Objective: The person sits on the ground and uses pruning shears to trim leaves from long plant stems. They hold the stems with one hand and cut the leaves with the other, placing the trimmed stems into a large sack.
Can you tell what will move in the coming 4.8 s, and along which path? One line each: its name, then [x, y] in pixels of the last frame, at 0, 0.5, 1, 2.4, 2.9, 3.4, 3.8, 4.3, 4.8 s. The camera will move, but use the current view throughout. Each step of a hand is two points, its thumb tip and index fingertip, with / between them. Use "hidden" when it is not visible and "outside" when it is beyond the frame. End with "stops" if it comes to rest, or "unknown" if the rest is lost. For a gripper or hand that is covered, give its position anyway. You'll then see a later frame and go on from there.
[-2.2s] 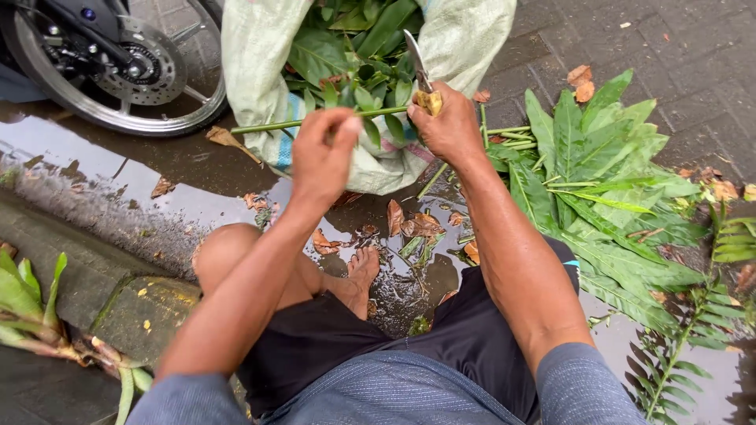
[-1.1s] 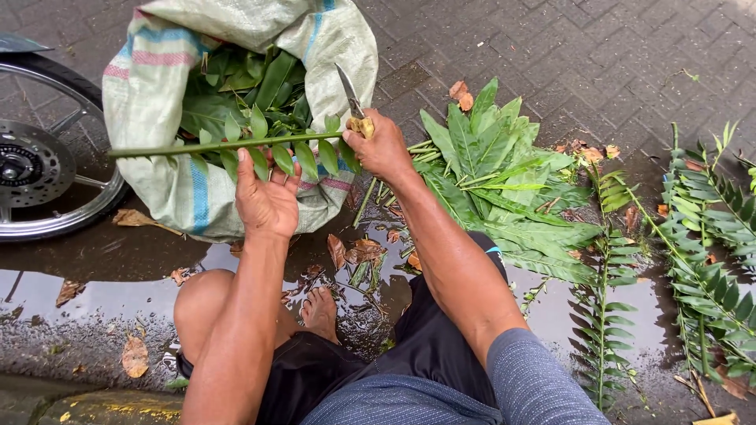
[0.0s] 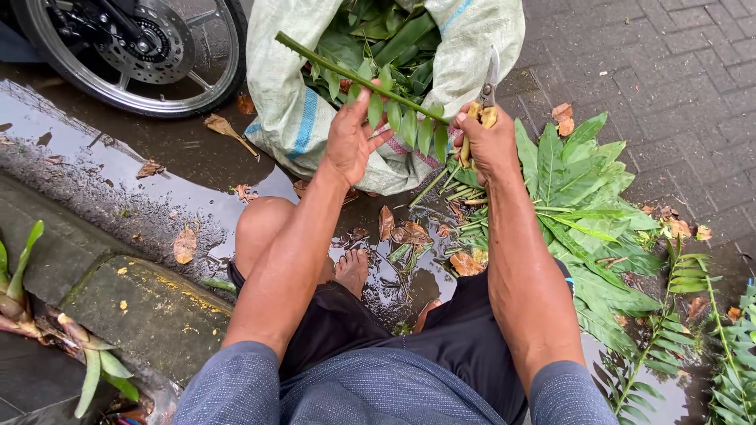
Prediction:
yellow-handled pruning shears: [487, 97] [491, 111] [453, 140] [478, 114] [495, 127] [516, 118] [543, 108] [456, 143] [423, 133]
thick green stem with oval leaflets: [364, 81] outside [307, 29] [395, 60] [416, 102] [433, 117] [454, 127] [389, 84] [379, 110]
left hand: [368, 95]/[378, 83] [334, 20]/[337, 15] [329, 36]/[326, 36] [395, 150]/[375, 143] [358, 122]/[345, 103] [364, 113]/[369, 155] [375, 147]/[380, 177] [316, 128]/[318, 142] [310, 144]/[311, 156]
right hand: [458, 116]/[464, 112] [477, 124]/[478, 107] [439, 155]/[440, 146] [464, 120]/[461, 123] [485, 131]/[489, 122] [504, 117]/[505, 112] [532, 102]/[547, 78] [446, 159]/[457, 142] [410, 153]/[411, 146]

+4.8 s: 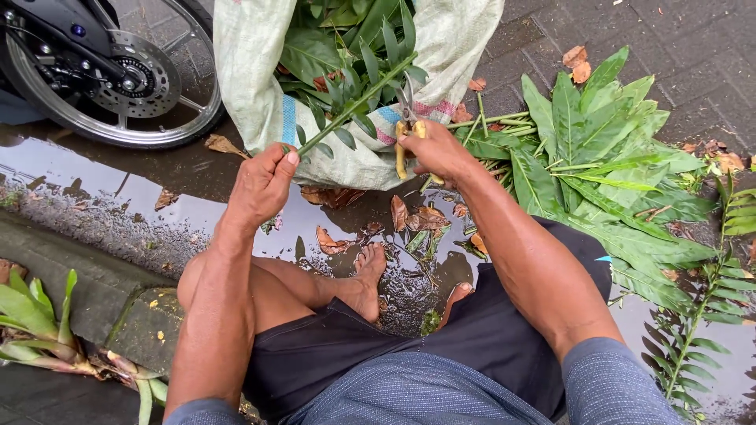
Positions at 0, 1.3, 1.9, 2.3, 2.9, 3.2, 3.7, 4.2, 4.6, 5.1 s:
yellow-handled pruning shears: [410, 117] [404, 70] [394, 101] [400, 104] [400, 99] [394, 92] [392, 107] [396, 119] [381, 118] [383, 95]
thick green stem with oval leaflets: [357, 104] [360, 65] [344, 103] [337, 97] [359, 104] [353, 99] [333, 92] [323, 103] [333, 121] [345, 88]
left hand: [292, 156]/[297, 166] [306, 115]/[306, 126] [298, 140]/[296, 157] [290, 140]/[286, 159] [309, 148]/[313, 166] [312, 144]/[314, 162] [297, 137]/[301, 152] [284, 139]/[287, 156] [296, 143]/[296, 161] [308, 120]/[303, 137]
right hand: [399, 142]/[401, 133] [396, 97]/[395, 92] [389, 122]/[391, 122] [398, 132]/[392, 128] [394, 130]/[391, 121] [387, 118]/[385, 116] [391, 134]/[390, 123] [403, 147]/[399, 137] [382, 140]/[379, 134] [376, 120]/[379, 118]

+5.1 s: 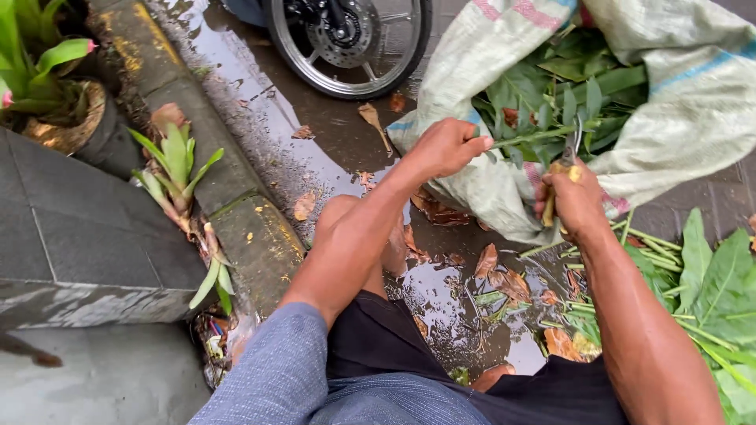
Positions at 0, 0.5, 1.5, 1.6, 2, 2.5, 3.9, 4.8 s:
yellow-handled pruning shears: [568, 158] [579, 168] [561, 164] [564, 168] [561, 167] [561, 169] [566, 176] [576, 174]
thick green stem with oval leaflets: [541, 135] [530, 102] [535, 109] [537, 116] [527, 124] [530, 152] [485, 100] [507, 100]
left hand: [487, 143]/[470, 154] [485, 124]/[474, 110] [479, 134]/[473, 146] [482, 138]/[479, 148] [474, 142]/[473, 152] [489, 159]/[483, 170] [456, 115]/[463, 123] [485, 137]/[482, 117]
right hand: [545, 176]/[548, 176] [561, 181]/[554, 184] [541, 196]/[540, 190] [541, 200]/[544, 198] [550, 198]/[550, 191] [545, 201]/[543, 196] [548, 189]/[542, 195] [552, 190]/[553, 180]

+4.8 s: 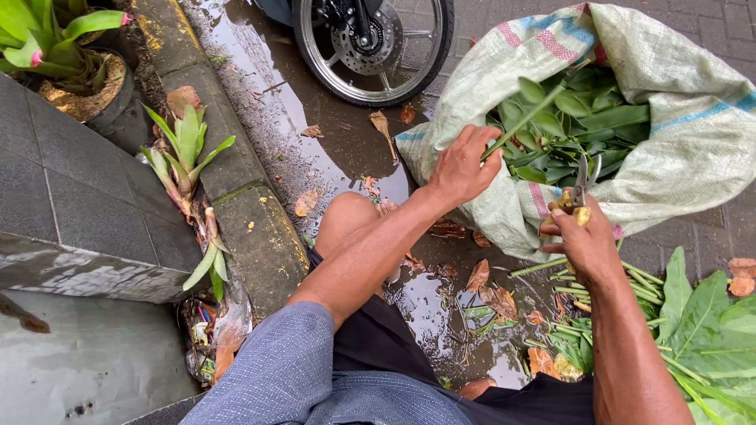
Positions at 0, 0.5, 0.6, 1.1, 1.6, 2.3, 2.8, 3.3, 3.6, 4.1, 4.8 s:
yellow-handled pruning shears: [580, 196] [570, 200] [567, 200] [567, 201] [569, 200] [566, 199] [616, 377] [602, 208] [584, 219] [584, 212] [424, 360]
thick green stem with oval leaflets: [523, 120] [542, 140] [547, 139] [555, 155] [549, 174] [511, 141] [513, 142] [494, 98] [490, 96] [504, 106] [488, 150]
left hand: [498, 152]/[497, 134] [505, 166]/[510, 149] [506, 167]/[512, 151] [508, 176]/[517, 164] [507, 187]/[517, 180] [484, 158]/[489, 145] [496, 153]/[495, 148] [481, 122]/[485, 128] [482, 122]/[485, 118] [468, 128]/[473, 94] [472, 147]/[467, 134]
right hand: [557, 209]/[558, 200] [552, 220]/[560, 217] [550, 216]/[552, 212] [549, 218]/[556, 204] [550, 222]/[554, 222] [549, 214]/[547, 214] outside/[552, 352] [582, 221]/[566, 211] [565, 219]/[565, 218] [565, 221]/[565, 214] [426, 395]/[399, 392]

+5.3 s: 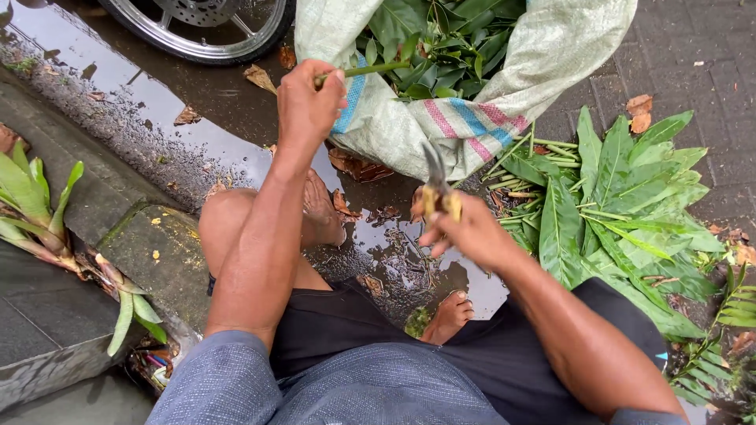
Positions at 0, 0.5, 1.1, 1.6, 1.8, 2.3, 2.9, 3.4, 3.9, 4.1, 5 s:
yellow-handled pruning shears: [438, 188] [437, 116] [436, 107] [427, 117] [429, 119] [430, 120] [436, 114] [417, 133] [401, 140] [407, 124] [448, 105]
thick green stem with oval leaflets: [369, 70] [409, 79] [413, 68] [388, 84] [388, 87] [401, 100] [395, 91] [374, 85] [383, 90] [401, 101] [374, 61]
left hand: [338, 74]/[338, 77] [369, 77]/[366, 79] [370, 72]/[368, 80] [360, 73]/[351, 98] [359, 78]/[338, 105] [372, 111]/[349, 120] [368, 99]/[345, 113] [356, 87]/[348, 95] [354, 83]/[356, 96] [374, 99]/[377, 107] [386, 59]/[384, 62]
right hand: [430, 216]/[417, 202] [424, 153]/[420, 136] [416, 137]/[416, 132] [411, 131]/[414, 150] [414, 134]/[418, 151] [415, 147]/[417, 143] [419, 126]/[423, 141] [411, 160]/[407, 163] [394, 167]/[393, 168] [399, 155]/[399, 151] [426, 128]/[429, 127]

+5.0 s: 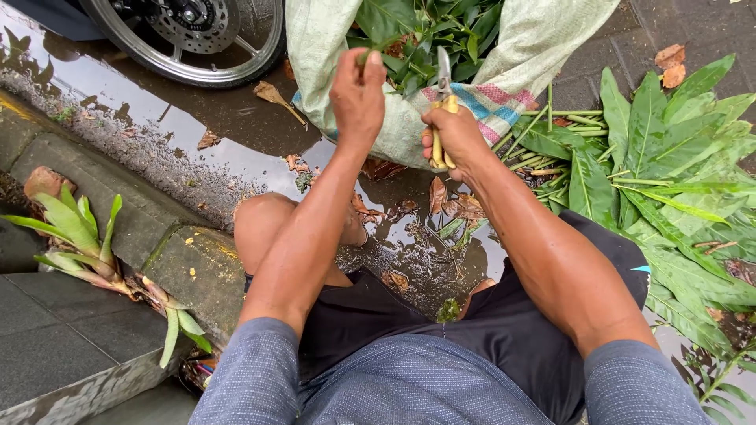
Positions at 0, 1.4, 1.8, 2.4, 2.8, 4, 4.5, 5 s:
yellow-handled pruning shears: [444, 92] outside outside outside outside [587, 345] [582, 369] [573, 367]
long frond with narrow dark leaflets: [728, 362] [728, 362] [728, 362] [732, 367] [731, 365] [690, 287] [679, 288] [681, 278]
woven sack with pink and blue stripes: [439, 47] [439, 47] [439, 47] [439, 47] [439, 47] [451, 19] [456, 65] [456, 65]
left hand: [374, 56]/[374, 59] [532, 225]/[540, 184] [498, 218]/[503, 183] [499, 212]/[510, 185] [463, 209]/[468, 180] [483, 142]/[473, 88] [549, 44]/[512, 44] unknown
right hand: [425, 118]/[429, 117] [651, 423]/outside outside outside outside [594, 338]/[588, 348] [593, 363]/[579, 373] [578, 367]/[567, 367]

